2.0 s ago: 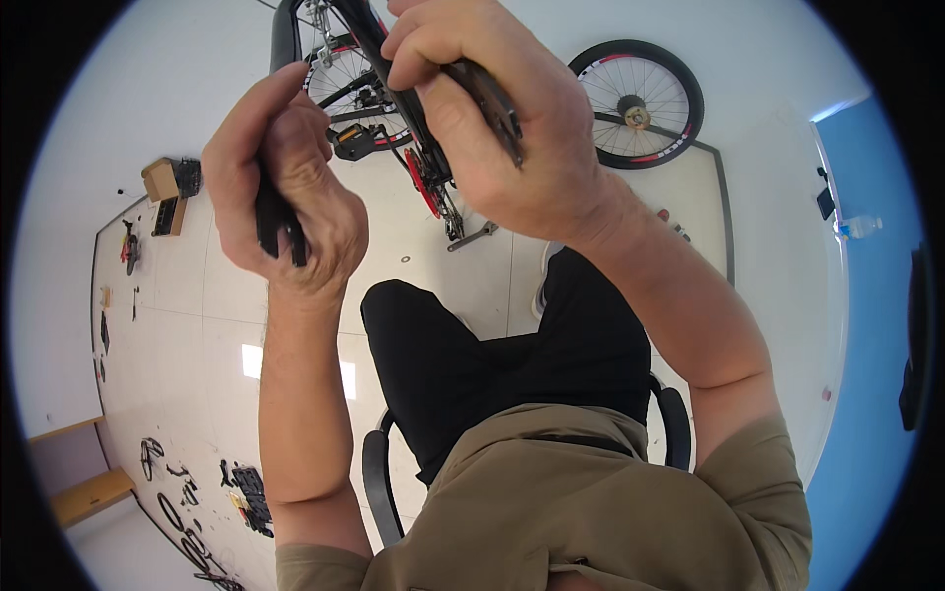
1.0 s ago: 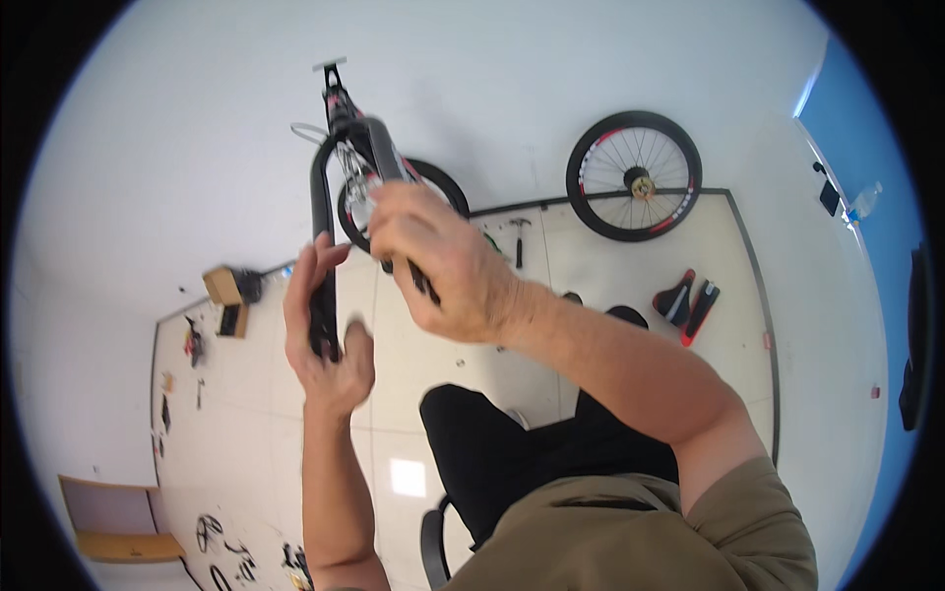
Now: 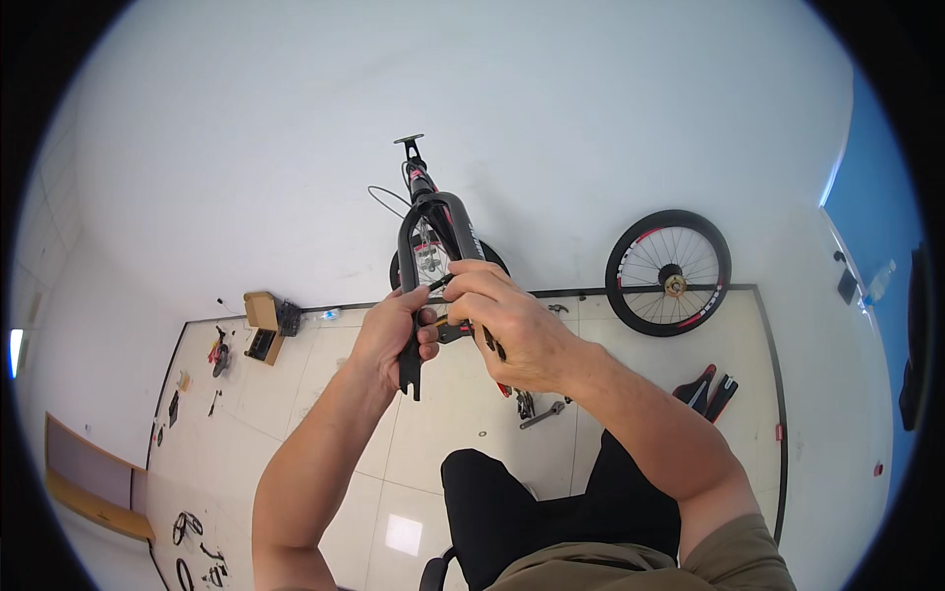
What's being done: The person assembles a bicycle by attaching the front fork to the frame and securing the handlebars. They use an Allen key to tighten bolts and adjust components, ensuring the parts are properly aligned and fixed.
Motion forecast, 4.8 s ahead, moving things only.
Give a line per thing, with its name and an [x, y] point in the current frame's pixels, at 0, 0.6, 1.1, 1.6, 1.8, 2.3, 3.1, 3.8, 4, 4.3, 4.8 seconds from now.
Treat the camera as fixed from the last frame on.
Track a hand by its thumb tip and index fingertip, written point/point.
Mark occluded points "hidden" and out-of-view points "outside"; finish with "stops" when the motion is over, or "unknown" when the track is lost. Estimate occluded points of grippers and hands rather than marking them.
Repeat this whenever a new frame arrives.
black and red bicycle frame with fork: [447, 244] [446, 247] [439, 249] [432, 250] [433, 248] [445, 256] [454, 257] [473, 277] [459, 272] [445, 274] [400, 329]
left hand: [423, 286]/[420, 297] [427, 293]/[422, 298] [429, 292]/[424, 299] [427, 296]/[422, 302] [422, 292]/[418, 296] [417, 295]/[410, 297] [396, 310]/[389, 313] [367, 317]/[376, 314] [353, 329]/[356, 314] [337, 363]/[330, 341] [273, 377]/[264, 362]
right hand: [486, 325]/[457, 320] [479, 322]/[467, 319] [476, 321]/[466, 316] [473, 319]/[462, 316] [479, 319]/[454, 284] [555, 424]/[545, 408] [555, 452]/[550, 447] [551, 461]/[545, 456] [546, 470]/[541, 465] [536, 476]/[541, 475] [549, 469]/[547, 472]

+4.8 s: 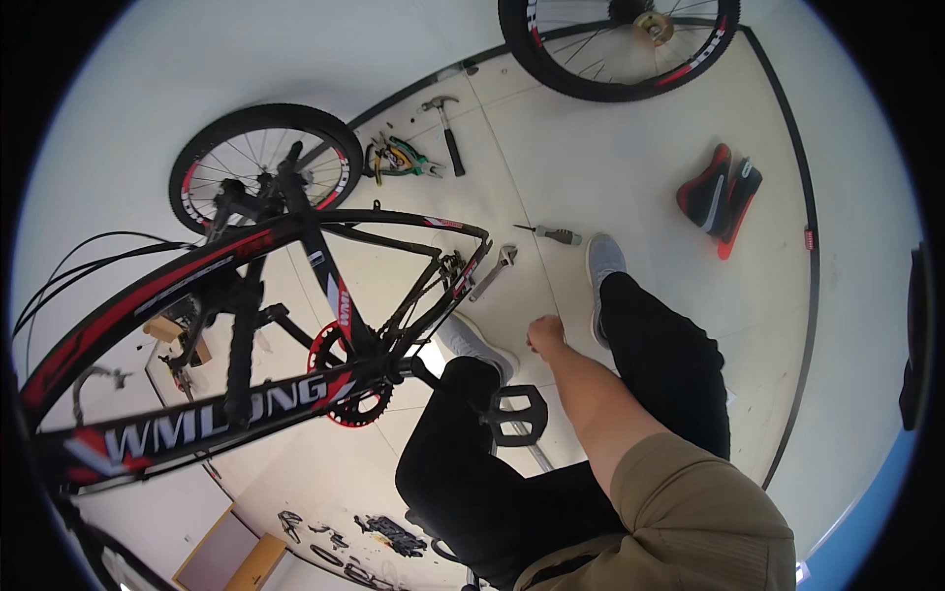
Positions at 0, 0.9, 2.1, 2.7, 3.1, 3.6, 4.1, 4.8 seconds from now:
black and red bicycle frame with fork: [229, 355] [260, 396] [108, 436] [134, 581] outside [183, 572] [226, 529] [240, 520]
adjustable wrench: [493, 272] [504, 270] [329, 524] outside hidden hidden outside [573, 392]
left hand: outside outside [232, 573]/[206, 548] outside/[225, 573] outside/[187, 582] [145, 496]/[114, 472] [133, 493]/[107, 460] [148, 507]/[121, 484]
right hand: [526, 328]/[525, 333] [500, 277]/[509, 281] [317, 420]/[325, 414] outside/[167, 583] outside outside outside [560, 341]/[555, 341]

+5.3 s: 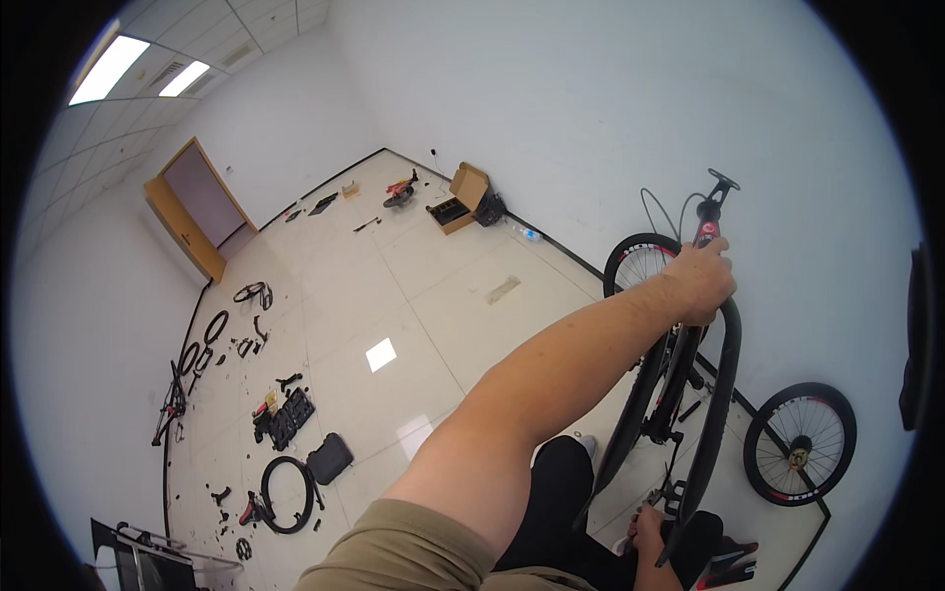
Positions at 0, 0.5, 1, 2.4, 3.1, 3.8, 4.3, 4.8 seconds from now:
black and red bicycle frame with fork: [679, 355] [684, 359] [682, 361] [702, 341] [701, 344] [704, 338] stops
adjustable wrench: [639, 522] [644, 518] [645, 517] [645, 505] [648, 489] [641, 461] stops
left hand: [704, 308]/[713, 297] [711, 312]/[720, 301] [709, 312]/[719, 300] [696, 280]/[707, 286] [701, 285]/[709, 288] [697, 291]/[707, 291] stops
right hand: [643, 505]/[638, 509] [649, 498]/[645, 501] [651, 494]/[646, 498] [646, 488]/[639, 496] [646, 480]/[646, 484] [645, 457]/[646, 460] stops

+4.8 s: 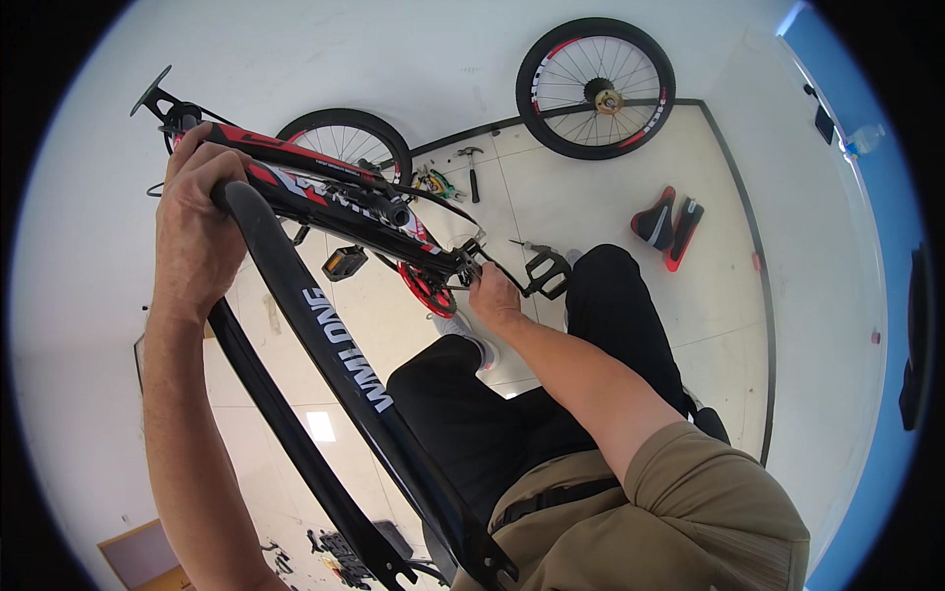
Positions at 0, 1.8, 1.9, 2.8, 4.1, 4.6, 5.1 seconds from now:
black and red bicycle frame with fork: [303, 204] [303, 195] [303, 194] [323, 219] [321, 220] [326, 220] [318, 212]
adjustable wrench: [477, 279] [479, 275] [479, 275] [507, 265] [514, 258] [510, 261] [520, 266]
left hand: [243, 196]/[234, 192] [248, 176]/[229, 191] [246, 177]/[230, 191] [287, 179]/[279, 149] [289, 174]/[289, 155] [292, 166]/[294, 153] [293, 152]/[292, 134]
right hand: [474, 276]/[483, 274] [473, 271]/[479, 272] [473, 271]/[479, 272] [495, 261]/[494, 250] [505, 260]/[500, 246] [498, 257]/[499, 259] [519, 262]/[516, 264]

